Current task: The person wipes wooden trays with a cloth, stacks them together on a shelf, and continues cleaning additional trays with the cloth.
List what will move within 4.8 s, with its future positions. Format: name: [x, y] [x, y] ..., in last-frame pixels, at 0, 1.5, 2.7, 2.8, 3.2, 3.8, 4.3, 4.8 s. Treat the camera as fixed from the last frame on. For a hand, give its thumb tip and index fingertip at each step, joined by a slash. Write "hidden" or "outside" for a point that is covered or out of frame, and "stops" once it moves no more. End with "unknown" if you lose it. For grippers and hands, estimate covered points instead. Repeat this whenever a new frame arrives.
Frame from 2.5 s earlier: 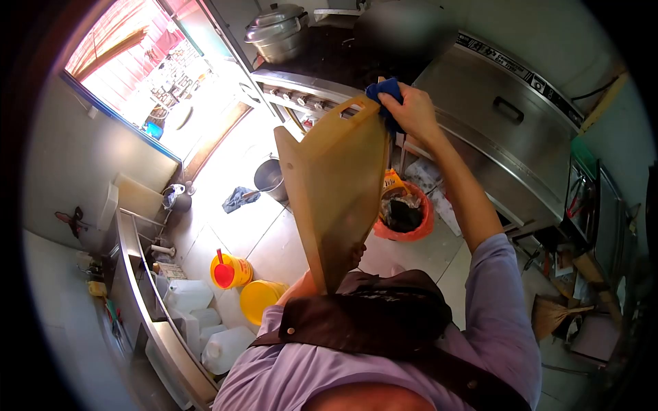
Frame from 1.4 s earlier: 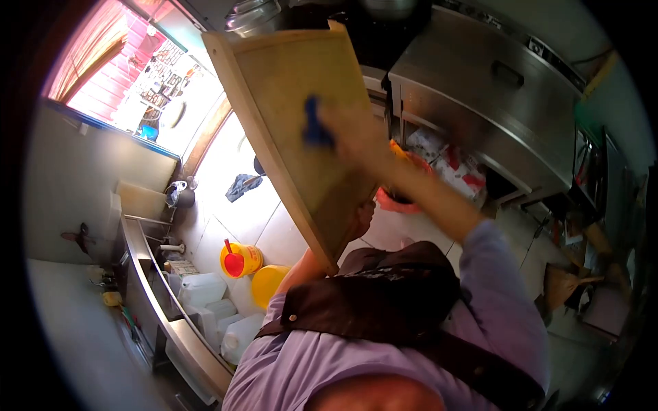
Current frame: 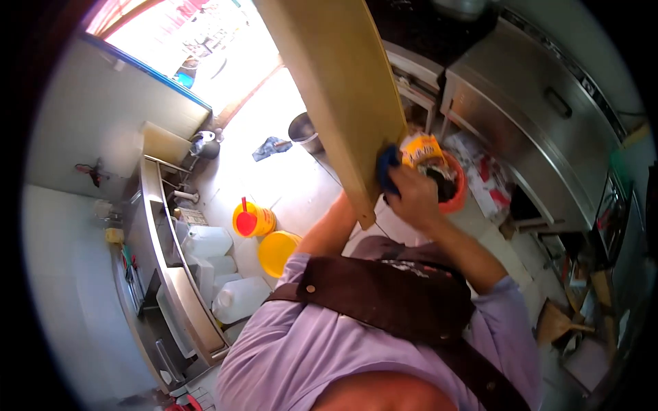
wooden serving tray: [339, 87] [388, 115] [364, 269] [371, 272] [430, 285] [439, 349] [463, 365] [490, 409]
blue cloth: [388, 170] [467, 98] [460, 232] [454, 262] [356, 295] [452, 306] [505, 359] outside
left hand: [374, 144]/[387, 142] [320, 150]/[323, 149] [318, 264]/[319, 255] [325, 265]/[325, 256] [382, 251]/[383, 244] [425, 309]/[437, 292] [460, 343]/[469, 330] [487, 395]/[500, 388]
right hand: [389, 187]/[390, 172] [481, 96]/[474, 73] [459, 247]/[462, 238] [449, 277]/[454, 270] [353, 304]/[362, 296] [442, 318]/[460, 311] [501, 363]/[510, 364] outside

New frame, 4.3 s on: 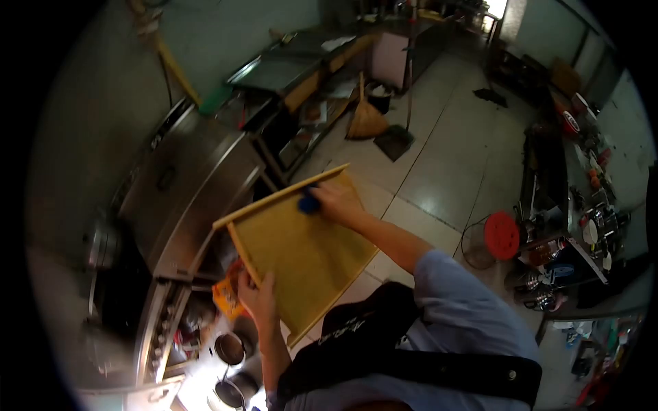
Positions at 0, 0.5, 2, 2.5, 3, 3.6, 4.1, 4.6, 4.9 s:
wooden serving tray: [301, 252] [368, 181] [476, 77] [487, 57] [494, 52] [506, 48] [526, 51] [540, 54] [548, 55]
blue cloth: [309, 200] [444, 194] [510, 104] [514, 77] [516, 70] [526, 63] [540, 64] [553, 68] [560, 67]
left hand: [268, 270]/[257, 265] [337, 201]/[325, 192] [456, 55]/[455, 55] [469, 40]/[469, 41] [481, 36]/[480, 37] [494, 34]/[494, 34] [518, 38]/[517, 39] [532, 42]/[530, 43] [540, 45]/[539, 46]
right hand: [317, 200]/[312, 191] [438, 191]/[439, 180] [506, 96]/[506, 101] [511, 73]/[511, 76] [514, 66]/[514, 69] [523, 60]/[523, 62] [540, 62]/[540, 65] [552, 65]/[552, 68] [559, 65]/[560, 68]

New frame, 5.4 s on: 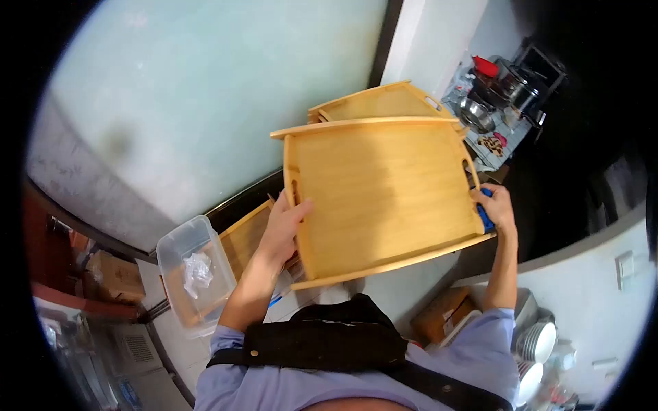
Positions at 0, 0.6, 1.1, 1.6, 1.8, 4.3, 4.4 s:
wooden serving tray: [380, 197] [389, 126] [381, 118] stops
blue cloth: [485, 212] [461, 116] [396, 175] [249, 304] [226, 374] hidden outside
left hand: [314, 199]/[312, 182] [360, 135]/[327, 125] [318, 167]/[317, 167] outside outside unknown
right hand: [476, 192]/[476, 194] [447, 104]/[453, 107] [457, 62]/[455, 67] [238, 299]/[235, 298] [216, 373]/[213, 371] unknown

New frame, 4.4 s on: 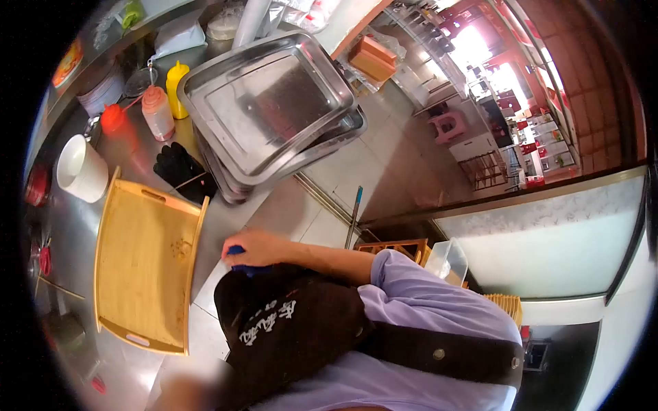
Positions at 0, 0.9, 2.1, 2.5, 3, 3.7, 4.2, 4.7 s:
wooden serving tray with food stains: [148, 264] [150, 260] [145, 272] [157, 293] [183, 339] outside outside outside
blue cloth: [243, 260] [216, 251] [216, 256] [336, 348] [359, 381] [316, 403] outside outside
left hand: outside [143, 342]/[140, 341] [137, 337]/[134, 334] [162, 357]/[154, 356] [189, 392]/[186, 380] outside outside outside
right hand: [229, 263]/[229, 258] [195, 237]/[210, 239] [197, 239]/[210, 238] [330, 338]/[327, 338] [367, 371]/[362, 371] [311, 395]/[309, 394] outside outside

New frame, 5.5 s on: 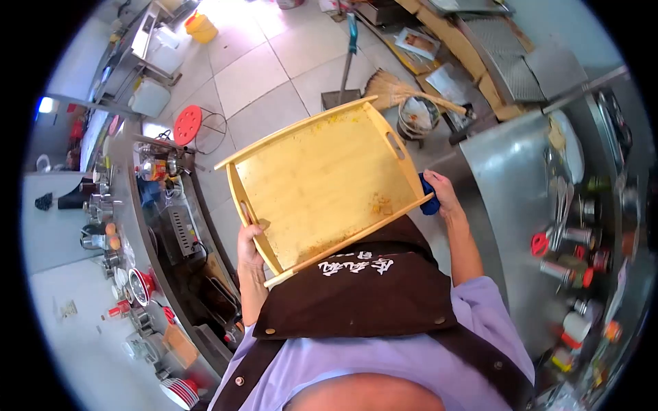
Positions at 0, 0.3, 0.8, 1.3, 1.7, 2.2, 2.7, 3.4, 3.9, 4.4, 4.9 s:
wooden serving tray with food stains: [324, 187] [299, 155] [233, 95] [202, 53] [193, 25] [196, 5] outside outside stops
blue cloth: [429, 195] [404, 136] [319, 65] [269, 30] [246, 3] outside outside outside stops
left hand: [263, 229]/[264, 205] [250, 202]/[249, 185] [193, 132]/[198, 128] [168, 74]/[173, 72] [166, 41]/[171, 42] [172, 14]/[177, 14] outside outside stops
right hand: [425, 172]/[418, 175] [392, 117]/[387, 123] [309, 52]/[307, 58] [265, 22]/[264, 27] outside/[242, 2] outside outside outside stops

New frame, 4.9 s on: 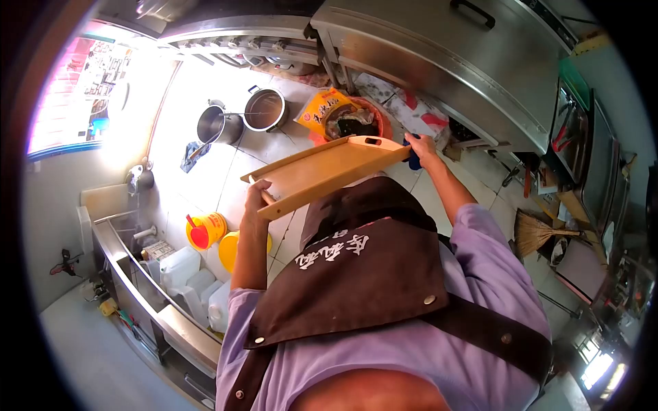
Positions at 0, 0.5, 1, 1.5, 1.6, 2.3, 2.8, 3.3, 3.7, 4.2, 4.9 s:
wooden serving tray with food stains: [327, 173] [327, 170] [290, 158] [274, 155] [270, 157] [270, 163] [261, 137] [237, 139] [237, 137] [239, 125] [239, 139]
blue cloth: [412, 155] [419, 160] [243, 116] [187, 130] [193, 124] [292, 84] [214, 150] [272, 160] [263, 175] [240, 199] [282, 168]
left hand: [268, 182]/[272, 177] [282, 196]/[288, 185] [259, 198]/[255, 175] [248, 206]/[241, 178] [246, 210]/[239, 181] [238, 217]/[234, 194] [215, 168]/[217, 157] [196, 170]/[202, 160] [198, 163]/[201, 152] [195, 157]/[201, 147] [200, 168]/[202, 158]
right hand: [406, 136]/[409, 140] [411, 139]/[412, 145] [243, 129]/[234, 107] [209, 134]/[197, 125] [215, 126]/[200, 122] [303, 91]/[293, 81] [230, 164]/[218, 147] [277, 166]/[269, 160] [276, 182]/[271, 179] [257, 206]/[246, 206] [302, 173]/[290, 175]

